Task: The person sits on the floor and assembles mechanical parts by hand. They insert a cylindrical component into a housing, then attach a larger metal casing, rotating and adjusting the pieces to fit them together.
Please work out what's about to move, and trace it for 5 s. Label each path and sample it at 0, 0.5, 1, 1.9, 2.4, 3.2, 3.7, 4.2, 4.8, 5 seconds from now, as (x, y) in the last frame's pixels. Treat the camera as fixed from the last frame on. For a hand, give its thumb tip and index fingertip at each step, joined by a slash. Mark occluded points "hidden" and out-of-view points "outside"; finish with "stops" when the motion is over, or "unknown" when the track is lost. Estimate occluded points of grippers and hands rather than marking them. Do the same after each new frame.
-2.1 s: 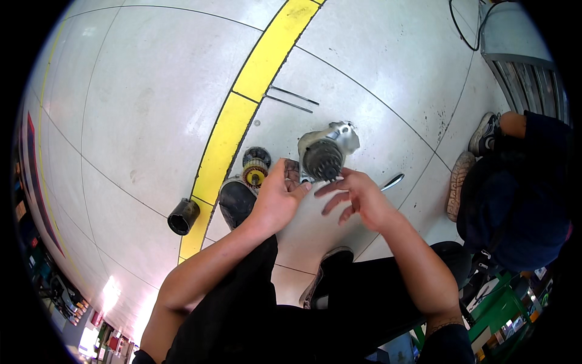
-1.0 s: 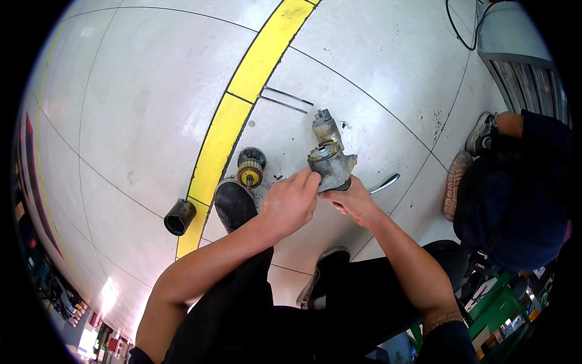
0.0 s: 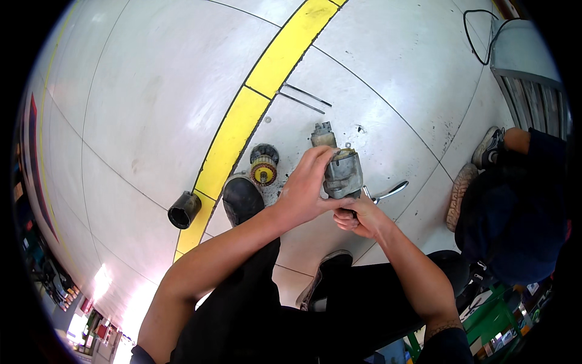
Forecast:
round metal gear cover piece: (342, 154) (338, 157) (336, 159) (319, 165) (317, 167) (318, 177) (318, 179) stops
left hand: (345, 200)/(335, 147) (337, 204)/(330, 155) (335, 206)/(328, 157) (337, 203)/(316, 156) (336, 202)/(315, 159) (321, 184)/(316, 170) (324, 180)/(323, 173) stops
right hand: (334, 203)/(344, 207) (332, 211)/(338, 206) (330, 210)/(336, 205) (321, 210)/(331, 184) (322, 209)/(331, 185) (338, 205)/(347, 181) (326, 207)/(348, 181) (325, 204)/(346, 183) stops

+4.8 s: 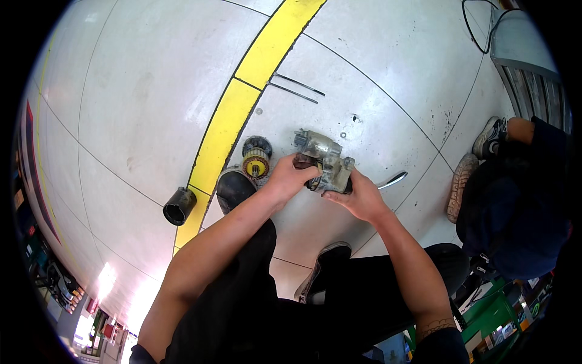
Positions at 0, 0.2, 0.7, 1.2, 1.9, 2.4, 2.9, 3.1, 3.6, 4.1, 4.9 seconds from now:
left hand: (319, 171)/(318, 164) (319, 171)/(318, 165) (322, 175)/(316, 162) (314, 195)/(322, 161) (312, 195)/(325, 165) (312, 195)/(324, 166) (314, 195)/(324, 164) (315, 195)/(324, 164) (311, 195)/(326, 165) (311, 195)/(324, 163) (319, 192)/(329, 157)
right hand: (323, 197)/(341, 174) (323, 197)/(339, 172) (325, 196)/(337, 171) (330, 197)/(339, 173) (330, 197)/(339, 174) (330, 198)/(339, 173) (332, 197)/(340, 173) (332, 197)/(340, 172) (333, 197)/(339, 172) (331, 198)/(342, 171) (329, 197)/(343, 137)

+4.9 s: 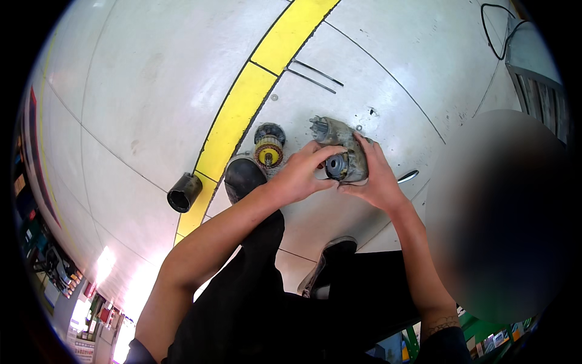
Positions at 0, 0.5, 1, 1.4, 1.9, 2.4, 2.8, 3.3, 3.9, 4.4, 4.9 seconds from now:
left hand: (331, 184)/(344, 150) (329, 185)/(344, 151) (327, 185)/(342, 151) (328, 185)/(341, 151) (332, 188)/(340, 149) (335, 180)/(339, 149) (341, 176)/(333, 150) (341, 175)/(333, 153) (340, 176)/(337, 156) (333, 180)/(330, 160) (335, 183)/(329, 153)
right hand: (340, 190)/(359, 130) (339, 187)/(356, 131) (340, 187)/(354, 132) (340, 187)/(353, 133) (339, 187)/(352, 132) (339, 187)/(351, 132) (340, 187)/(351, 131) (339, 188)/(349, 133) stops

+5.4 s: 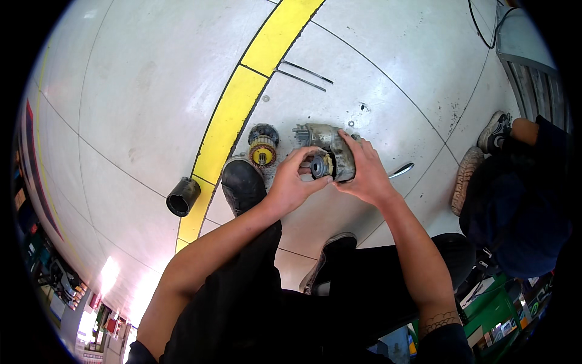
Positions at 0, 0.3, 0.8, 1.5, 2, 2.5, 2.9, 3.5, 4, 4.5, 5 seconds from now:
grey metal starter motor housing: (334, 149) (334, 150) (334, 152) (334, 152) (333, 153) (326, 156) (323, 157) (323, 156) (326, 156) (331, 156) (332, 156)
round metal gear cover piece: (319, 167) (319, 167) (317, 166) (318, 168) (317, 166) (305, 165) (304, 166) (304, 165) (310, 165) (315, 166) (317, 167)
left hand: (326, 180)/(319, 150) (327, 180)/(318, 152) (324, 179)/(317, 152) (323, 182)/(317, 156) (323, 179)/(314, 153) (312, 174)/(304, 153) (310, 173)/(302, 154) (315, 183)/(303, 151) (314, 183)/(303, 151) (314, 185)/(304, 155) (309, 181)/(306, 164)
right hand: (337, 185)/(342, 131) (338, 185)/(340, 132) (337, 185)/(338, 132) (337, 185)/(339, 133) (336, 184)/(337, 133) (347, 181)/(350, 132) (366, 176)/(363, 169) (360, 166)/(362, 181) (362, 152)/(361, 181) (367, 151)/(367, 181) (368, 152)/(367, 182)

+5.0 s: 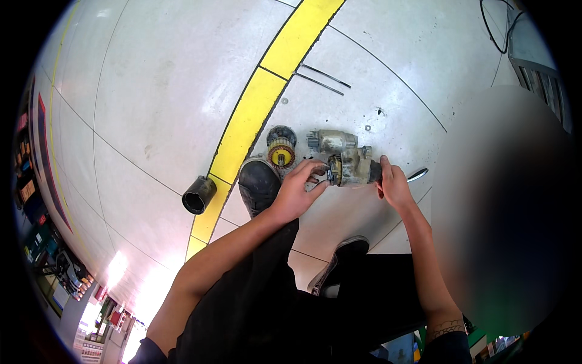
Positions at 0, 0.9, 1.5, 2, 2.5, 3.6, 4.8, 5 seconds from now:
right hand: (382, 156)/(381, 186) (382, 156)/(381, 185) (381, 156)/(381, 186) (382, 157)/(381, 186) (353, 97)/(356, 128) (383, 155)/(383, 184) stops

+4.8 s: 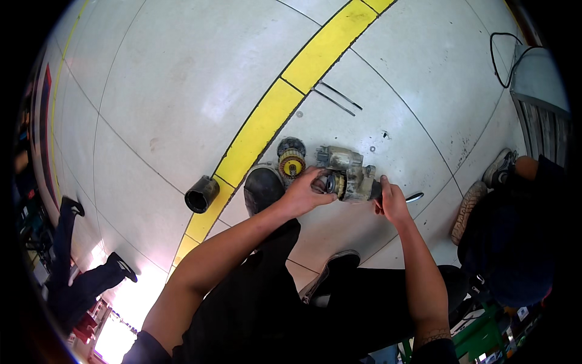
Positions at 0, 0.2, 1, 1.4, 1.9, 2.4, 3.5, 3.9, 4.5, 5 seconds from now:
left hand: (334, 198)/(328, 174) (335, 199)/(329, 172) (333, 199)/(327, 175) (331, 199)/(326, 176) (333, 198)/(330, 176) (337, 187)/(333, 179) (336, 189)/(335, 178) (335, 192)/(331, 180) (340, 196)/(329, 177) (330, 187)/(328, 188)

